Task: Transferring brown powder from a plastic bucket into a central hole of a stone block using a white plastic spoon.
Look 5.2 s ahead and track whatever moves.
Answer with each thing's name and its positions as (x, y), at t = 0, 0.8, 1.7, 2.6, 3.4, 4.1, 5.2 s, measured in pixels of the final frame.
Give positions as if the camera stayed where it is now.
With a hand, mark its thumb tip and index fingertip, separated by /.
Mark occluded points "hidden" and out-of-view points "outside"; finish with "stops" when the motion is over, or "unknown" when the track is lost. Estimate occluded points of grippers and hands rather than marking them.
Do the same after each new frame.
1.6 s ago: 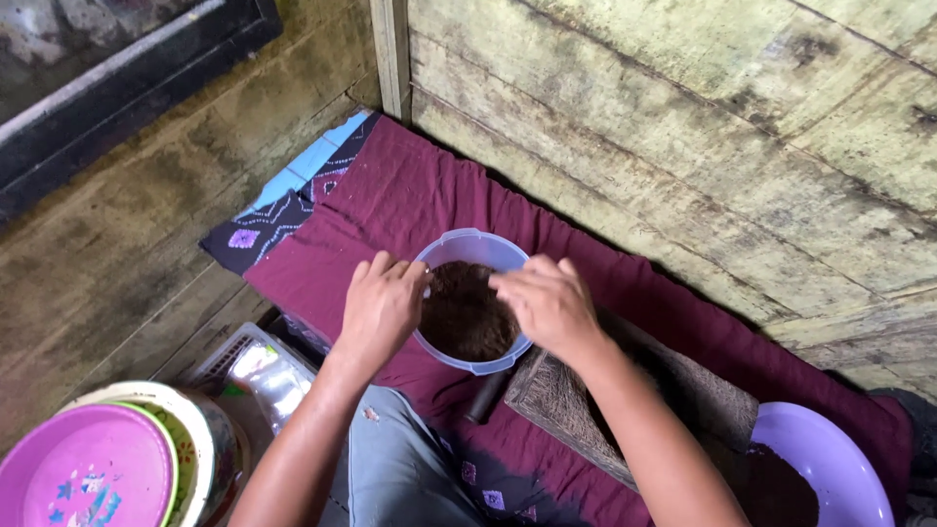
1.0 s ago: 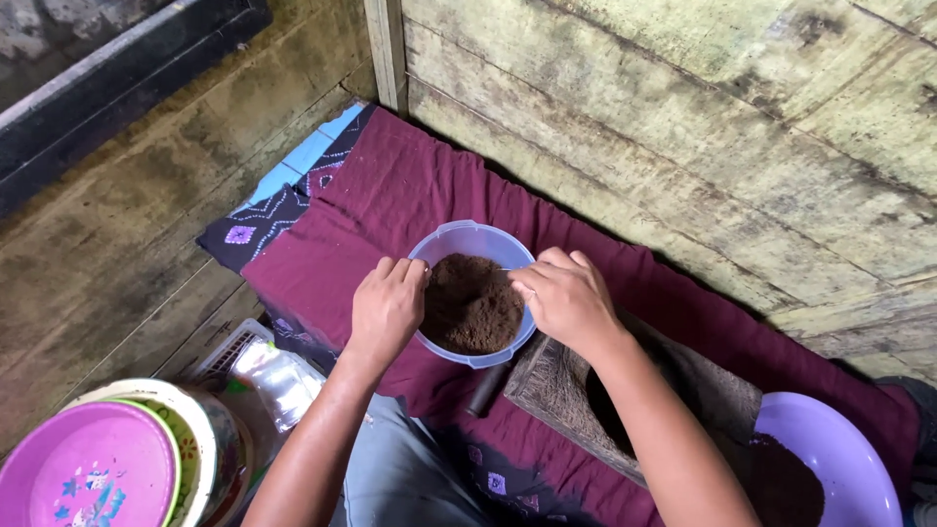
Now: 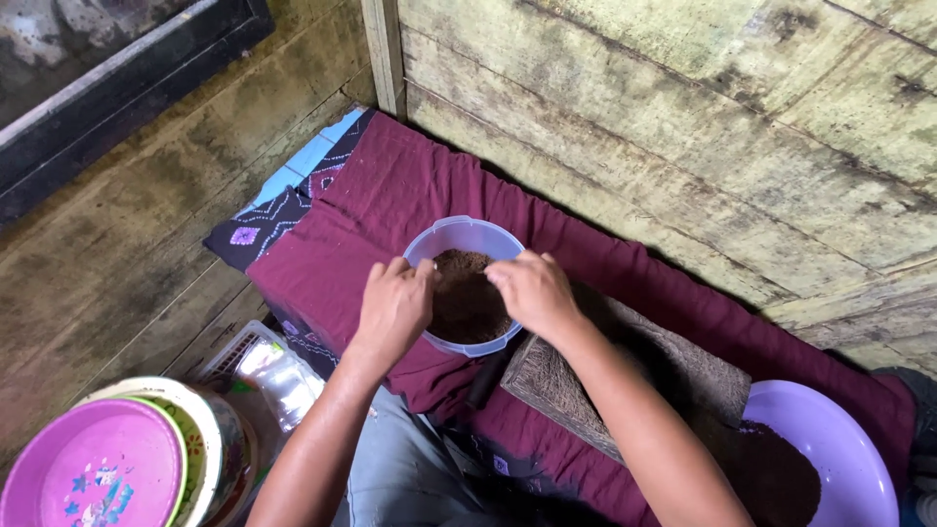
shiny silver-white spoon: (511, 282) (501, 293) (507, 246) (703, 380) (716, 400) (659, 325) (491, 273)
white plastic spoon: hidden (413, 278) (394, 265) stops
left hand: (434, 281)/(430, 284) (405, 261)/(397, 267) (409, 258)/(451, 237) (643, 341)/(656, 324) (646, 347)/(659, 336) (548, 280)/(563, 254) (413, 255)/(424, 232)
right hand: (496, 275)/(493, 273) (510, 287)/(500, 293) (532, 232)/(514, 238) (733, 395)/(720, 381) (727, 423)/(716, 403) (713, 329)/(685, 322) (495, 266)/(486, 276)

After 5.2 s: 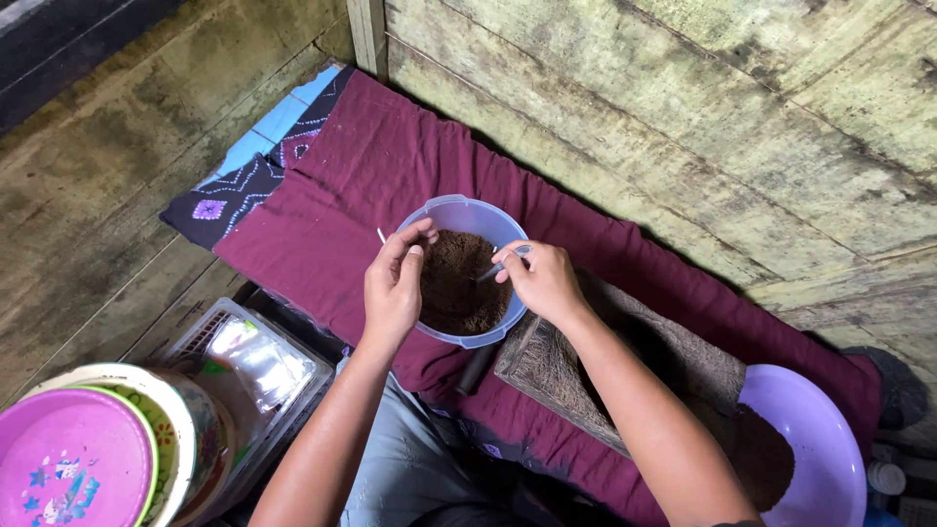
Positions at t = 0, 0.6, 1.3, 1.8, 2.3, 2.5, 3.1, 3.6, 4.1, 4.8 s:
shiny silver-white spoon: (501, 265) (506, 227) (620, 283) (709, 389) (656, 415) (665, 394) (670, 388) (674, 374) stops
left hand: (416, 248)/(428, 222) (393, 236)/(438, 214) (498, 255)/(561, 246) (652, 343)/(666, 322) (631, 331)/(644, 321) (626, 331)/(640, 323) (625, 336)/(639, 327) (621, 331)/(635, 322) stops
right hand: (505, 258)/(495, 269) (535, 204)/(516, 212) (660, 263)/(636, 266) (719, 416)/(711, 397) (674, 423)/(668, 427) (688, 417)/(672, 402) (682, 389)/(669, 387) (697, 383)/(678, 378) (664, 388)/(664, 396) (656, 371)/(648, 393)

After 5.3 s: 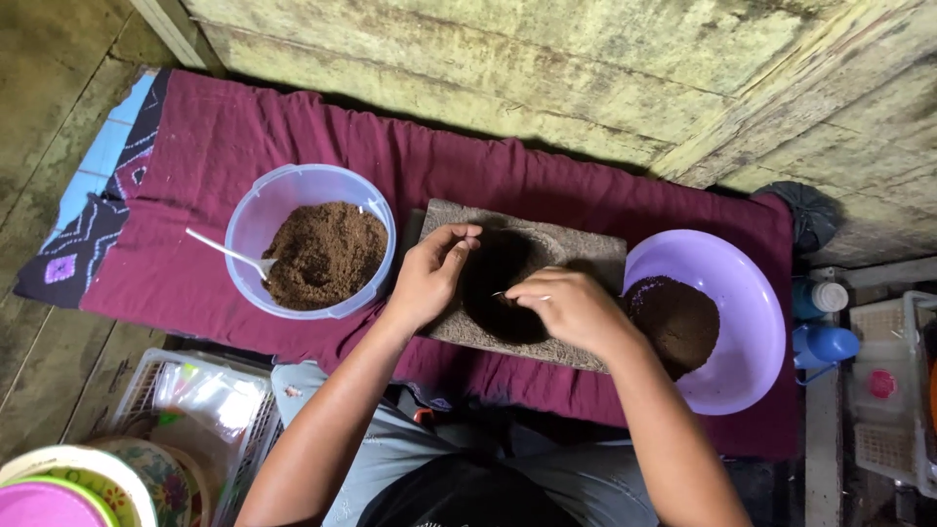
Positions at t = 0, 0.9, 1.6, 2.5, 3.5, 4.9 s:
shiny silver-white spoon: (504, 294) (504, 293) (548, 278) (349, 218) (337, 207) (560, 276)
left hand: (465, 247)/(480, 236) (464, 248)/(478, 235) (467, 251)/(482, 238) (216, 230)/(229, 198) (218, 224)/(231, 192) (477, 222)/(504, 221)
right hand: (527, 298)/(513, 294) (526, 298)/(513, 295) (570, 276)/(554, 278) (374, 211)/(362, 211) (353, 189)/(340, 199) (579, 275)/(565, 272)

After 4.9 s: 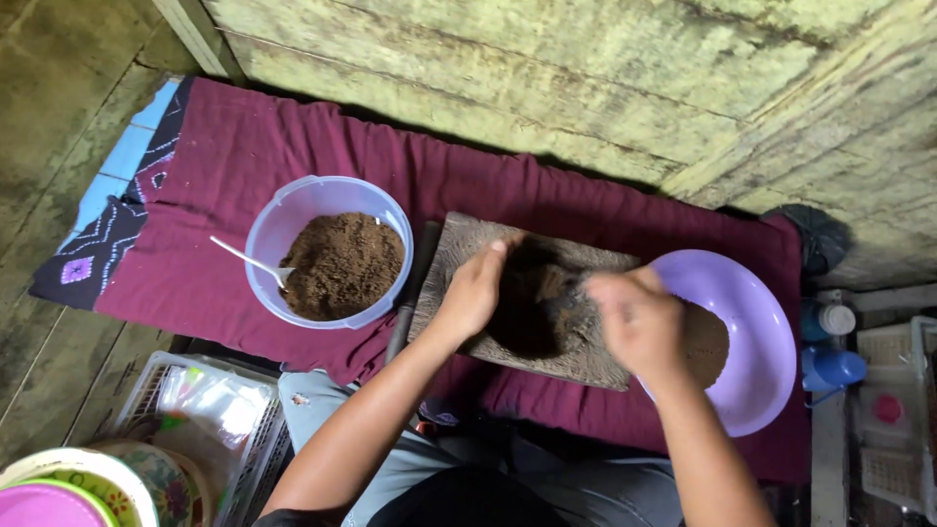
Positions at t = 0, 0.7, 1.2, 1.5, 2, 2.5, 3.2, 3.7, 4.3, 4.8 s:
shiny silver-white spoon: (583, 293) (600, 277) (462, 215) (363, 221) (349, 256) (348, 225) (378, 206) (567, 284) (601, 289) (429, 224)
left hand: (500, 238)/(524, 237) (501, 245)/(527, 243) (311, 210)/(360, 182) (205, 219)/(247, 185) (210, 223)/(244, 189) (210, 226)/(242, 192) (279, 228)/(334, 195) (501, 246)/(530, 233) (489, 242)/(522, 244) (282, 206)/(345, 181)
right hand: (601, 292)/(587, 289) (630, 282)/(613, 276) (499, 196)/(481, 196) (383, 212)/(367, 213) (352, 252)/(344, 258) (366, 209)/(351, 219) (399, 183)/(381, 190) (599, 293)/(581, 283) (630, 297)/(614, 290) (462, 206)/(445, 205)

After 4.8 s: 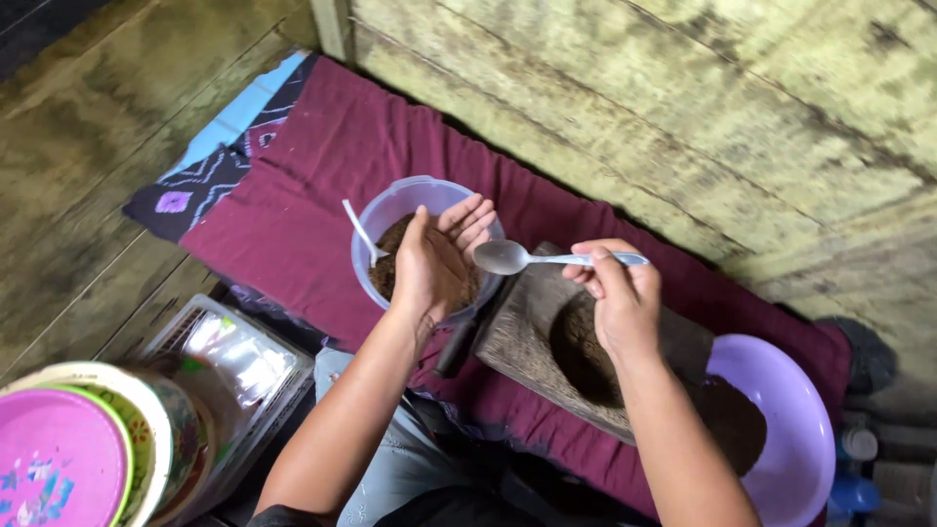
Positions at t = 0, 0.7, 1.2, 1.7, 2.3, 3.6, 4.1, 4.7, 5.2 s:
shiny silver-white spoon: (556, 259) (457, 267) (471, 237) (471, 217) (656, 317) (613, 377) (623, 366) (634, 355) (629, 337)
left hand: (422, 203)/(480, 195) (357, 198)/(399, 180) (353, 201)/(391, 179) (366, 218)/(419, 197) (549, 266)/(586, 264) (565, 293)/(579, 284) stops
right hand: (597, 252)/(577, 246) (468, 259)/(461, 262) (493, 225)/(474, 229) (498, 200)/(480, 204) (687, 324)/(669, 319) (624, 383)/(612, 389) (622, 380)/(607, 384) (649, 358)/(627, 351) (619, 360)/(618, 361)

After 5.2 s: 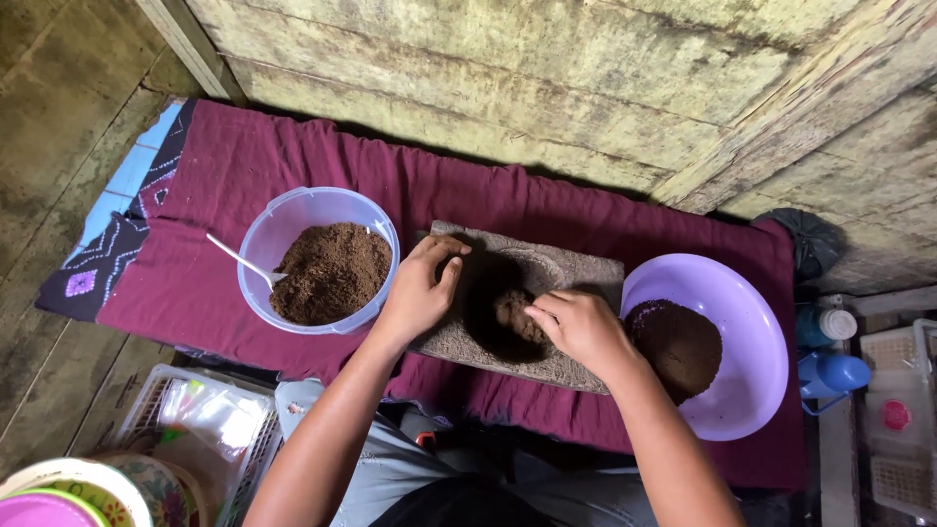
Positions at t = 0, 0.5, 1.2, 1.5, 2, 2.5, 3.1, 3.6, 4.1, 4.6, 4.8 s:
translucent plastic bucket: (319, 261) (319, 261) (319, 261) (319, 261) (319, 261) (319, 261) (319, 261) (319, 261) (319, 261) (299, 257) (278, 255)
shiny silver-white spoon: (532, 289) (526, 273) (523, 276) (521, 277) (524, 340) (540, 324) (556, 309) (560, 286) stops
left hand: (455, 265)/(469, 255) (460, 267)/(470, 259) (462, 268)/(472, 260) (461, 270)/(472, 263) (461, 270)/(471, 263) (460, 268)/(470, 262) (454, 265)/(467, 252) (417, 267)/(425, 270) (218, 284)/(218, 261) (206, 272)/(216, 269) (184, 268)/(199, 264)
right hand: (535, 313)/(537, 314) (542, 290)/(537, 279) (543, 336)/(551, 341) (535, 294)/(529, 294) (530, 340)/(521, 347) (530, 300)/(525, 303) (561, 305)/(559, 298) (579, 305)/(572, 304) (426, 249)/(419, 235) (371, 233)/(373, 214) (348, 231)/(353, 213)

